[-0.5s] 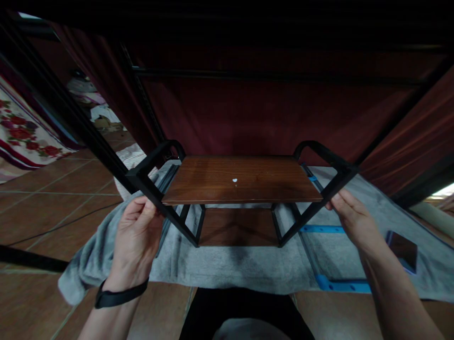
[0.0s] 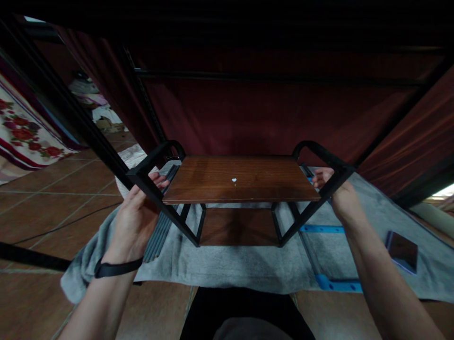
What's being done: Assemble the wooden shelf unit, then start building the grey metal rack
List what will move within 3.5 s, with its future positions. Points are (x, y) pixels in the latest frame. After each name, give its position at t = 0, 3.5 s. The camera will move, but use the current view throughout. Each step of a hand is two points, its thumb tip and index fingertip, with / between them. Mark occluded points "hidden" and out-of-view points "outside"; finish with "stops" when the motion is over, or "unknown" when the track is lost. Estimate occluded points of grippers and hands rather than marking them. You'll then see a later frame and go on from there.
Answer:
left hand: (150, 184)/(156, 176) (186, 160)/(185, 159)
right hand: (324, 173)/(316, 174) (299, 161)/(302, 162)

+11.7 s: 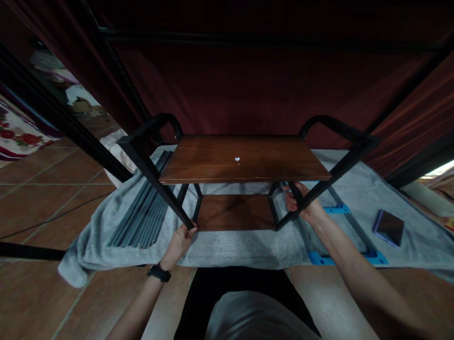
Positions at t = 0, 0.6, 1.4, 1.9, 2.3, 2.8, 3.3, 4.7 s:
wooden shelf unit with black metal frame: (239, 173) (237, 177) (235, 178) (237, 178) (241, 177) (244, 177) (235, 178) (224, 177)
right hand: (293, 183)/(288, 191) (297, 187)/(288, 192) (281, 218)/(281, 215) (277, 230)/(277, 223) (275, 232)/(274, 223) (275, 227)/(276, 220) (276, 227)/(277, 220) (278, 233)/(277, 230)

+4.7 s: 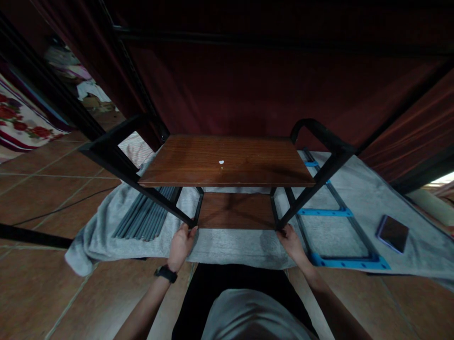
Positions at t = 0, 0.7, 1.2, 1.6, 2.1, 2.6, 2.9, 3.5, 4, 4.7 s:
wooden shelf unit with black metal frame: (227, 175) (236, 176) (233, 177) (233, 177) (234, 175) (235, 176) (235, 175) (240, 175) (242, 172) (247, 171)
left hand: (196, 226)/(194, 222) (196, 227)/(194, 225) (196, 228)/(194, 224) (192, 231)/(184, 212) (175, 196)/(140, 163) (172, 197)/(133, 164) (173, 201)/(126, 165) (167, 192)/(149, 169) (169, 182)/(162, 165) (177, 182)/(167, 162)
right hand: (279, 232)/(278, 230) (277, 232)/(275, 230) (278, 232)/(277, 224) (280, 231)/(279, 225) (299, 217)/(304, 198) (313, 206)/(339, 175) (317, 205)/(342, 175) (318, 200)/(335, 174) (320, 191)/(330, 168) (324, 190)/(336, 166)

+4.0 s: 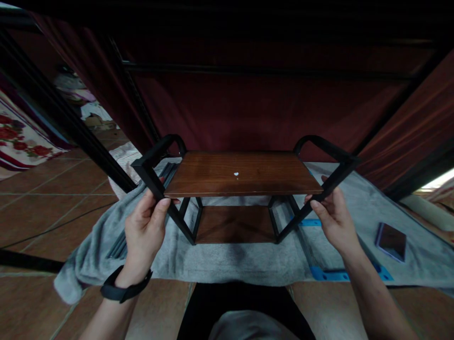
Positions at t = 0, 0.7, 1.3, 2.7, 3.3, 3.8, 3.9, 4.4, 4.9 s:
left hand: (169, 199)/(163, 183) (177, 199)/(168, 180) (177, 210)/(162, 189) (180, 214)/(173, 200) (181, 218)/(166, 197) (185, 221)/(165, 198) (185, 223)/(167, 201) (165, 227)/(156, 205) (176, 237)/(161, 218)
right hand: (312, 202)/(319, 180) (315, 200)/(325, 178) (310, 208)/(329, 184) (302, 214)/(308, 204) (296, 219)/(309, 196) (296, 221)/(308, 196) (295, 220)/(309, 194) (295, 230)/(308, 200) (290, 235)/(300, 205)

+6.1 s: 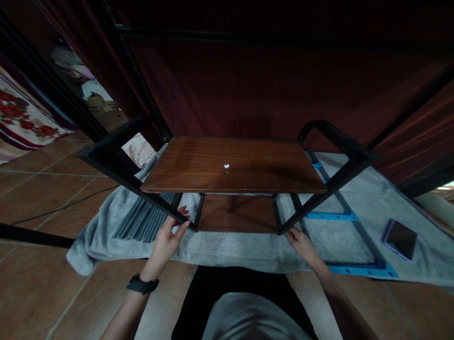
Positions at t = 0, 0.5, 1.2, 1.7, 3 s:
left hand: (189, 223)/(187, 212) (190, 223)/(188, 213) (185, 233)/(188, 228) (190, 231)/(195, 231) (192, 230)/(193, 230)
right hand: (287, 233)/(282, 234) (285, 233)/(281, 231) (285, 231)/(282, 225) stops

